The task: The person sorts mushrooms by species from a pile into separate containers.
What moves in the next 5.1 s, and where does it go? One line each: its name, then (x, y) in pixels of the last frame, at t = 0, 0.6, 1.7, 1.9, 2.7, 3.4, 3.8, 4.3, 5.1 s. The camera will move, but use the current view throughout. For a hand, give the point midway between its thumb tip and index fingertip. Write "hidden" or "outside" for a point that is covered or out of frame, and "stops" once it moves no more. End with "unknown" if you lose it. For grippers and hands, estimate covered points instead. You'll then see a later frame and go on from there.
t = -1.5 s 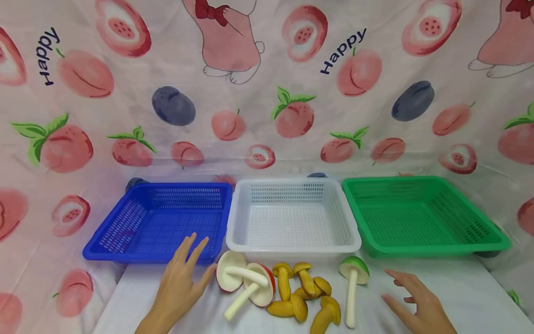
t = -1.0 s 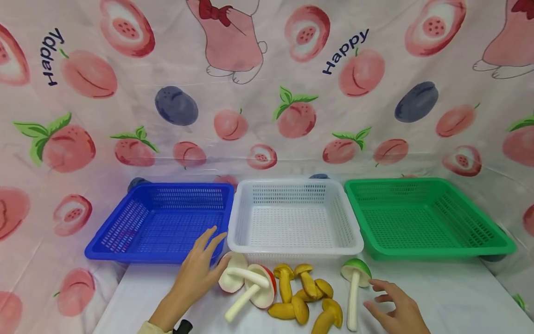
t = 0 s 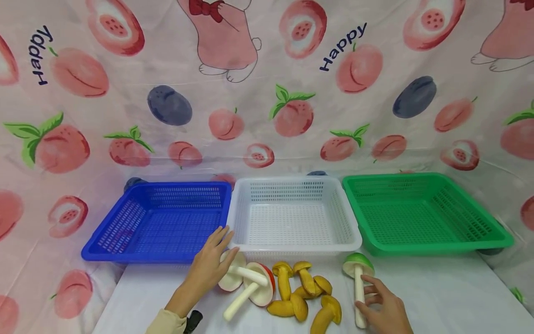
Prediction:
green-capped mushroom with white stem: (359, 280) (370, 281) (389, 243) (390, 238) (386, 219) (380, 210) (377, 208) (373, 215) (371, 223)
right hand: (358, 291) (371, 292) (392, 253) (392, 248) (389, 228) (383, 216) (379, 214) (374, 219) (374, 226)

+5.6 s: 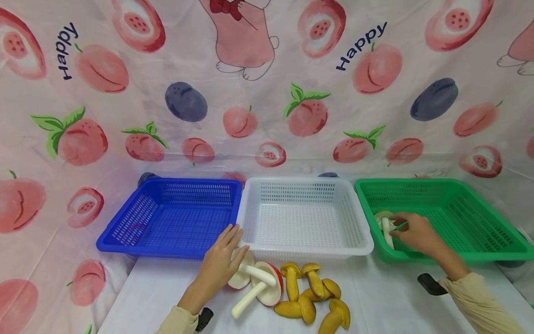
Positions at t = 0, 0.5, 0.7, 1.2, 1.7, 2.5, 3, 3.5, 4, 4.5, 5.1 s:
yellow mushroom: (335, 317) (335, 317) (335, 317) (335, 317) (335, 317) (335, 317) (333, 318) (331, 318) (332, 317) (335, 302) (337, 282)
right hand: (389, 225) (388, 232) (387, 235) (379, 254) (362, 276) (344, 299) (336, 307) (334, 308) (336, 305) (339, 293) (343, 274)

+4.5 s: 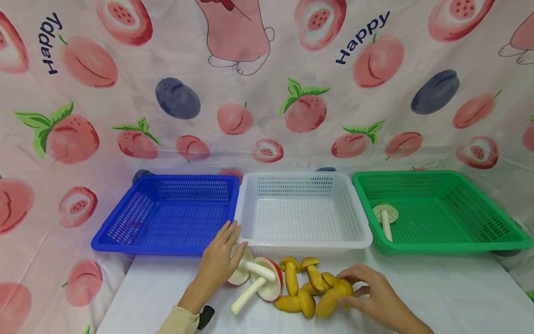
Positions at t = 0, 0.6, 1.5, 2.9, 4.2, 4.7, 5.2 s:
yellow mushroom: (335, 297) (336, 277) (338, 243) (329, 223) (322, 233) (327, 237) (327, 237)
right hand: (339, 287) (343, 269) (344, 236) (335, 218) (326, 225) stops

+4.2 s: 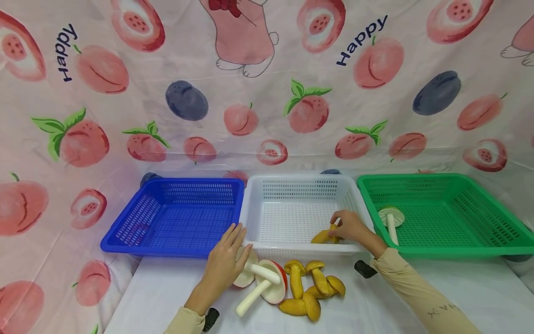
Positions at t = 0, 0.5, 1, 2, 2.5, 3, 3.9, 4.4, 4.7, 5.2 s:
right hand: (330, 228) (332, 227) (334, 226) (339, 250) (339, 266) (335, 278) (329, 287) (332, 284) stops

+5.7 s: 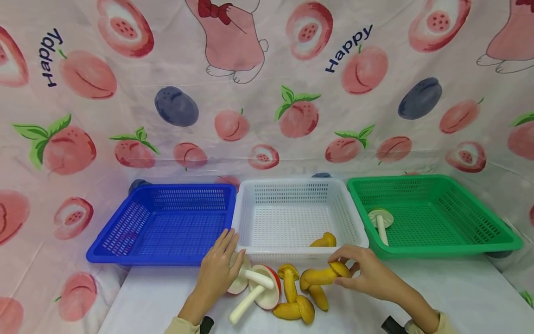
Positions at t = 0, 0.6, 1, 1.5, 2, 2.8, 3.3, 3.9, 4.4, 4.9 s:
yellow mushroom: (329, 276) (327, 256) (325, 244) (322, 233) (320, 229) (316, 228) stops
right hand: (331, 271) (330, 253) (328, 241) (326, 231) (323, 227) (320, 225) (319, 226) (322, 224) (324, 226) (329, 242)

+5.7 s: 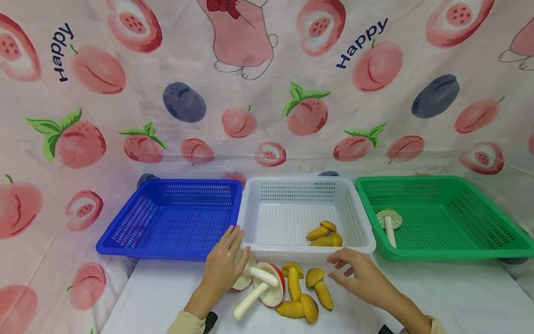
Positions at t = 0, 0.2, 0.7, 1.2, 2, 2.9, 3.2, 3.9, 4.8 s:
yellow mushroom: (320, 287) (320, 287) (320, 287) (320, 286) (320, 282) (320, 266) (318, 256) (309, 239) (302, 229)
right hand: (327, 268) (327, 273) (321, 281) (317, 282) (319, 279) (318, 263) (316, 253) (309, 236) (302, 227)

